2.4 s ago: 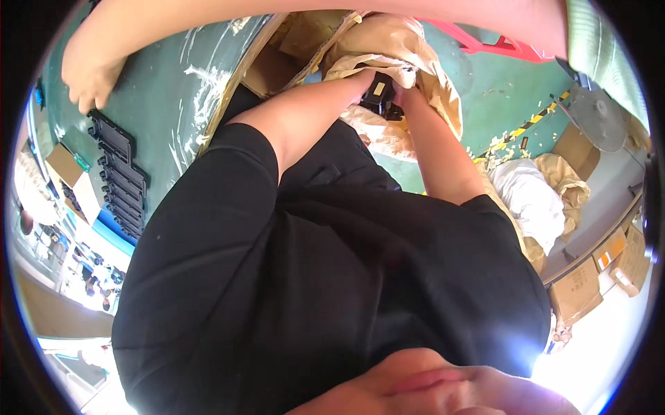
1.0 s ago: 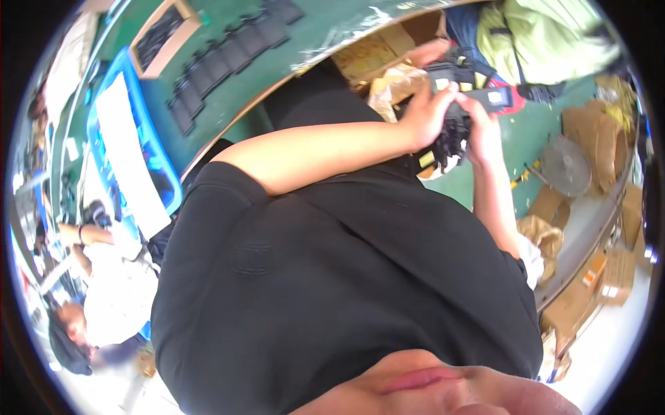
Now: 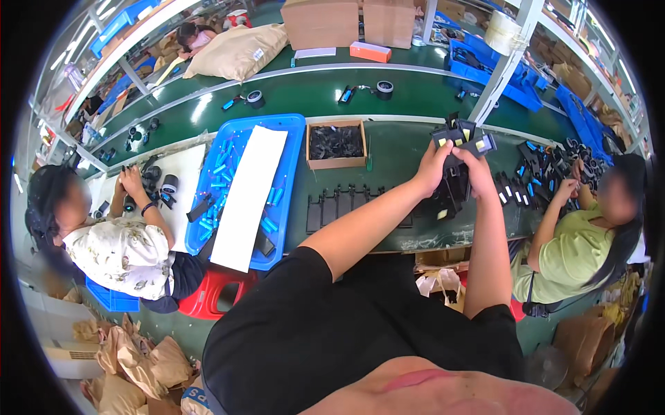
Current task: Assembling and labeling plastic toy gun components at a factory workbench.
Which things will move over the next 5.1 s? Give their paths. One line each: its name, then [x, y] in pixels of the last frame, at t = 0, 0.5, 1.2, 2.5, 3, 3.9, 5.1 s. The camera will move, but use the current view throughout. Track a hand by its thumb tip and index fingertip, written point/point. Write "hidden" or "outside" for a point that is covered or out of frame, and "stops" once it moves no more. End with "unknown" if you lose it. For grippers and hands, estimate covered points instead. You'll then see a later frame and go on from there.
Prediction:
bunch of black plastic parts: [457, 158] [461, 160] [464, 161] [466, 160] [467, 161] [465, 160] [448, 174]
black plastic plate with yellow label: [445, 212] [423, 230] stops
left hand: [445, 140]/[450, 137] [456, 152]/[451, 143] [461, 158]/[450, 139] [458, 162]/[450, 140] [458, 162]/[448, 141] [452, 158]/[437, 136] [417, 165]/[419, 156]
right hand: [457, 148]/[456, 142] [461, 158]/[471, 137] [469, 162]/[479, 140] [472, 165]/[481, 142] [471, 165]/[480, 142] [465, 161]/[479, 139] [468, 151]/[481, 140]

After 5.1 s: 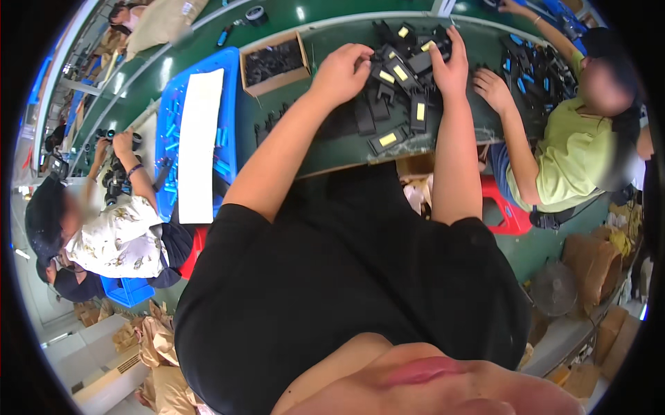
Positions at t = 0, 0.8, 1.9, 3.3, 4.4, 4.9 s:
bunch of black plastic parts: [405, 67] [402, 71] [366, 60] stops
left hand: [369, 64]/[371, 55] [375, 118]/[369, 84] [302, 151]/[288, 132] [294, 150]/[288, 136] [356, 142]/[352, 125] [355, 141]/[350, 121]
right hand: [434, 43]/[449, 30] [429, 49]/[431, 30] [377, 103]/[384, 104] [372, 71]/[379, 71] [384, 92]/[390, 92] [369, 105]/[376, 102]

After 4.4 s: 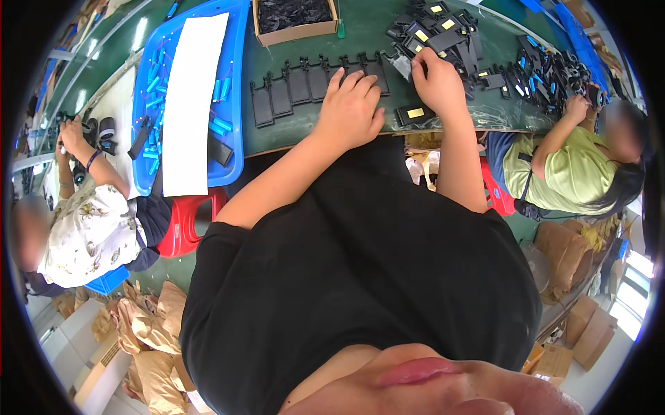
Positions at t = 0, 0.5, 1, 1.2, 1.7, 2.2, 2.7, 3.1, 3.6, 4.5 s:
black plastic plate with yellow label: [415, 114] [415, 114] [415, 114] [415, 114] [415, 114] [415, 114] [415, 114] [415, 114] [424, 104] hidden
left hand: [379, 110]/[377, 91] [379, 109]/[377, 87] [382, 111]/[390, 90] [396, 109]/[400, 78] [375, 131]/[388, 132] [362, 187]/[363, 178] [357, 193]/[356, 186] [353, 165]/[353, 160] [315, 114]/[285, 83] [313, 117]/[300, 97]
right hand: [415, 62]/[419, 64] [396, 73]/[403, 71] [518, 137]/[515, 139] [506, 165]/[501, 163] [418, 190]/[424, 186] [390, 187]/[389, 178] [380, 188]/[385, 187] [414, 151]/[413, 144] [412, 109]/[421, 94] [371, 36]/[368, 29]

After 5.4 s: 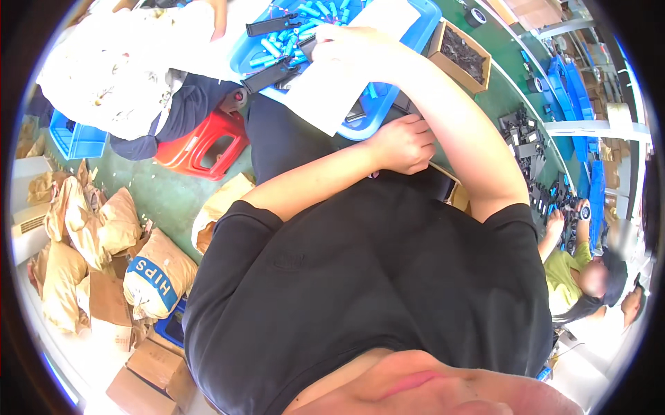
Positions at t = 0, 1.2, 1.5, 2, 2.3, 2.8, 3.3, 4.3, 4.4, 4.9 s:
pale yellow label sheet: [338, 78] [459, 141] [450, 131] [450, 143] [440, 147] [432, 163] [447, 167] [455, 166] [456, 165] [474, 167]
left hand: [425, 159]/[421, 152] [425, 191]/[449, 185] [432, 179]/[441, 125] [426, 187]/[441, 179] [429, 182]/[438, 177] [424, 153]/[427, 149] [356, 170]/[367, 166] [448, 182]/[448, 182] [445, 174]/[447, 171] [441, 173]/[442, 171]
right hand: [335, 56]/[325, 53] [521, 156]/[484, 122] [468, 139]/[480, 109] [464, 151]/[469, 135] [460, 157]/[456, 137] [445, 172]/[442, 156] [489, 161]/[490, 149] [474, 169]/[468, 152] [475, 168]/[466, 149] [439, 174]/[440, 163]

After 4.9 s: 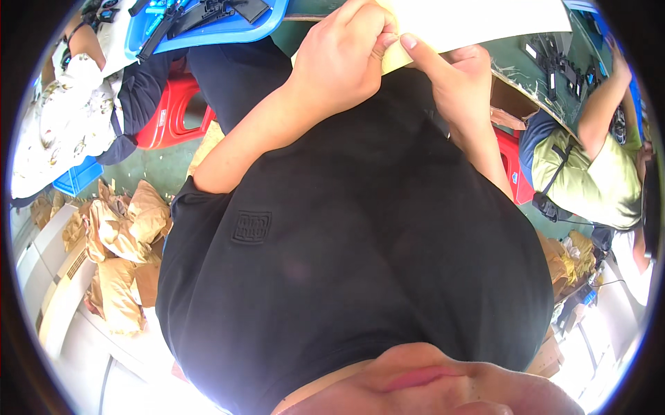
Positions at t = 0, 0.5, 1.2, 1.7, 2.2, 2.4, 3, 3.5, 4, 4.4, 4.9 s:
pale yellow label sheet: [457, 23] [456, 24] [422, 31] [439, 37] [477, 26] [421, 15] [371, 23] [369, 31] [359, 34] [341, 40] [390, 48]
small yellow label: hidden hidden hidden hidden hidden hidden hidden hidden hidden [344, 18] [503, 5]
left hand: [393, 35]/[391, 31] [396, 38]/[389, 33] [407, 54]/[394, 49] [324, 92]/[331, 92] [340, 76]/[343, 72] [338, 62]/[350, 56] [341, 27]/outside [355, 37]/outside [364, 40]/outside [378, 43]/[367, 12] [381, 46]/[377, 14]
right hand: [405, 42]/[406, 30] [410, 37]/[408, 19] [420, 18]/outside [456, 36]/[477, 13] [461, 59]/[467, 38] [414, 73]/[413, 49] [390, 99]/[372, 62] [399, 22]/outside [352, 36]/[340, 14] [351, 35]/[352, 32] [510, 15]/[513, 10]

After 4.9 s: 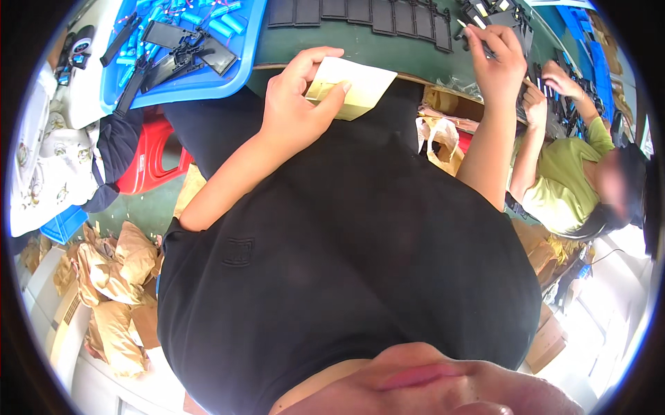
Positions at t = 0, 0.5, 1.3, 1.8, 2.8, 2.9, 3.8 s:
pale yellow label sheet: [353, 87] [360, 84] [345, 80] [351, 81] [343, 79] stops
small yellow label: [461, 23] [439, 34] [438, 38] [438, 38] [438, 38] [438, 38] hidden
small yellow label: hidden hidden [353, 70] [422, 19] [415, 32] [415, 32] hidden
left hand: [344, 86]/[338, 54] [355, 82]/[348, 48] [356, 80]/[346, 53] [351, 80]/[341, 49] [350, 87]/[339, 45] [352, 93]/[343, 48] [348, 83]/[345, 54]
right hand: [468, 32]/[472, 26] [441, 43]/[441, 39] [365, 68]/[369, 63] [431, 24]/[434, 23] [349, 87]/[354, 72] [350, 91]/[351, 72] [429, 14]/[431, 15]

